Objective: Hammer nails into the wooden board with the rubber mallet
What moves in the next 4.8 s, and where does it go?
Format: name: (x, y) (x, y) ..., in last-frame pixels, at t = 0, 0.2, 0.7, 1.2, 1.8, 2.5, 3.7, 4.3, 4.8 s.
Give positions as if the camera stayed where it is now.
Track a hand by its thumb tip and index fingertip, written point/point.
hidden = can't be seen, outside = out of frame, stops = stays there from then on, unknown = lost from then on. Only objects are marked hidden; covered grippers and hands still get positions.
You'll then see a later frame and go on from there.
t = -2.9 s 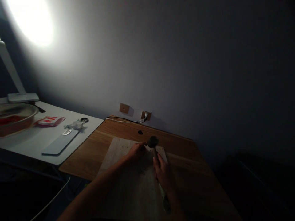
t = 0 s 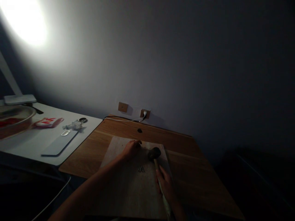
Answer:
rubber mallet with black head: (159, 177) (158, 168) (154, 160) (154, 162) (155, 165) (153, 164) (159, 178) stops
left hand: (138, 147)/(142, 145) (137, 148)/(142, 144) (138, 148)/(141, 143) (139, 148)/(142, 147) (138, 148)/(141, 149) (138, 149)/(141, 140) (144, 173)/(143, 171) (131, 146)/(134, 148) (134, 147)/(135, 150)
right hand: (156, 168)/(154, 169) (154, 158)/(153, 162) (150, 151)/(148, 155) (150, 153)/(149, 157) (152, 155)/(150, 160) (148, 153)/(146, 155) (157, 169)/(157, 167) (158, 169)/(154, 171) (157, 169)/(153, 171)

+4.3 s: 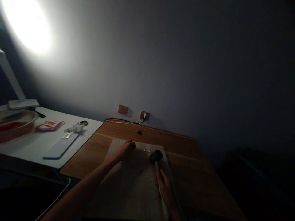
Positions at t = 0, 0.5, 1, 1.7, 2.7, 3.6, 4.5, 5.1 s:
rubber mallet with black head: (159, 179) (159, 179) (159, 177) (144, 165) (157, 179) (156, 179) (157, 181) (147, 168)
small metal nail: hidden hidden hidden hidden (133, 154) (131, 145) stops
left hand: (131, 147)/(134, 150) (134, 149)/(135, 152) (132, 150)/(136, 149) (132, 150)/(137, 143) (131, 165)/(132, 166) (128, 149)/(130, 151) (129, 149)/(134, 148) (127, 149)/(132, 143)
right hand: (158, 171)/(154, 173) (157, 170)/(153, 173) (156, 171)/(155, 171) (138, 154)/(138, 155) (153, 171)/(152, 171) (153, 171)/(152, 170) (153, 171)/(151, 172) (141, 157)/(140, 160)

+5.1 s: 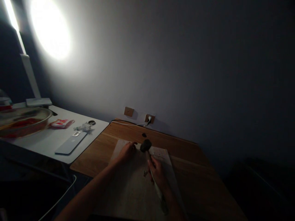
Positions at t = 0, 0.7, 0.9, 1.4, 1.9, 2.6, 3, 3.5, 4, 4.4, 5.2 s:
rubber mallet with black head: (152, 170) (145, 165) (151, 166) (159, 179) stops
small metal nail: hidden hidden hidden hidden hidden hidden hidden (145, 152) (143, 150) (140, 156) (138, 158)
left hand: (132, 150)/(136, 144) (133, 150)/(137, 145) (133, 150)/(137, 144) (147, 175)/(149, 174) (145, 174)/(146, 172) (145, 173)/(145, 174) (146, 173)/(148, 173) (144, 157)/(147, 157) (141, 153)/(142, 150) (138, 160)/(141, 162) (133, 163)/(136, 164)
right hand: (147, 159)/(145, 162) (140, 155)/(139, 156) (146, 156)/(144, 158) (156, 168)/(154, 165) (156, 169)/(154, 165) (156, 168)/(154, 165) (156, 168)/(154, 164) (157, 168)/(153, 167) (155, 168)/(153, 171) stops

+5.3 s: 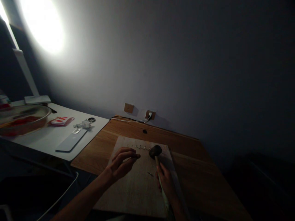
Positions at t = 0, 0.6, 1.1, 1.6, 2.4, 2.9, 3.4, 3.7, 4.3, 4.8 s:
rubber mallet with black head: (160, 175) (160, 174) (160, 175) (160, 175) (151, 165) (143, 161) (143, 162) (142, 162) (166, 176) (166, 178)
small metal nail: (137, 155) (133, 143) stops
left hand: (134, 159)/(136, 160) (130, 145)/(133, 145) (130, 146)/(134, 145) (129, 147)/(134, 144) (129, 147)/(134, 142) (129, 147)/(134, 141) (129, 147)/(134, 140) (129, 147)/(134, 140) (137, 152)/(140, 147) (154, 181)/(153, 182)
right hand: (156, 165)/(155, 167) (156, 164)/(154, 166) (156, 164)/(155, 169) (156, 164)/(155, 169) (146, 155)/(146, 158) (138, 151)/(136, 154) (138, 151)/(136, 151) (138, 151)/(136, 152) (161, 167)/(159, 166) (164, 169)/(163, 168)

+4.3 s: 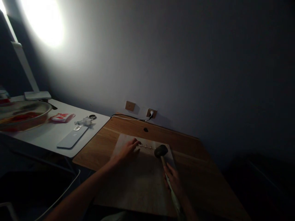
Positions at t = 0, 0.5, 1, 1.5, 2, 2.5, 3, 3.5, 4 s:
rubber mallet with black head: (167, 174) (167, 176) (167, 176) (166, 176) (166, 176) (166, 176) (166, 176) (154, 165) (141, 156)
small metal nail: hidden hidden (140, 147) (129, 141) stops
left hand: (138, 149)/(141, 145) (155, 179)/(154, 179) (135, 152)/(140, 151) (128, 141)/(130, 141) (128, 143)/(132, 143) (127, 142)/(131, 142) (128, 142)/(131, 142) (127, 143)/(131, 138) (128, 143)/(130, 136)
right hand: (163, 165)/(160, 164) (165, 167)/(164, 166) (164, 167)/(161, 166) (163, 167)/(161, 167) (163, 167)/(161, 167) (163, 167)/(161, 168) (163, 168)/(160, 170) (150, 156)/(147, 157) (135, 147)/(134, 150)

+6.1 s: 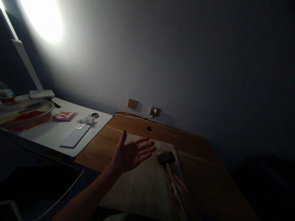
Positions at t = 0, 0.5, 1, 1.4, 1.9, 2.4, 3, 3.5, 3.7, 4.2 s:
rubber mallet with black head: (172, 180) (171, 183) (176, 185) (179, 188) (172, 182) (254, 201) stops
light wooden board: (144, 172) (144, 172) (144, 172) (144, 172) (142, 174) (144, 172) (185, 175) (199, 176) (191, 174) (148, 162)
left hand: (126, 130)/(147, 139) (148, 150)/(148, 152) (136, 150)/(139, 145) (133, 148)/(136, 141) (120, 158)/(123, 150) (122, 170)/(128, 166) (168, 180)/(172, 169) (184, 187)/(187, 176) (173, 180)/(178, 172) (122, 165)/(128, 159)
right hand: (171, 174)/(167, 175) (165, 176)/(167, 169) unknown

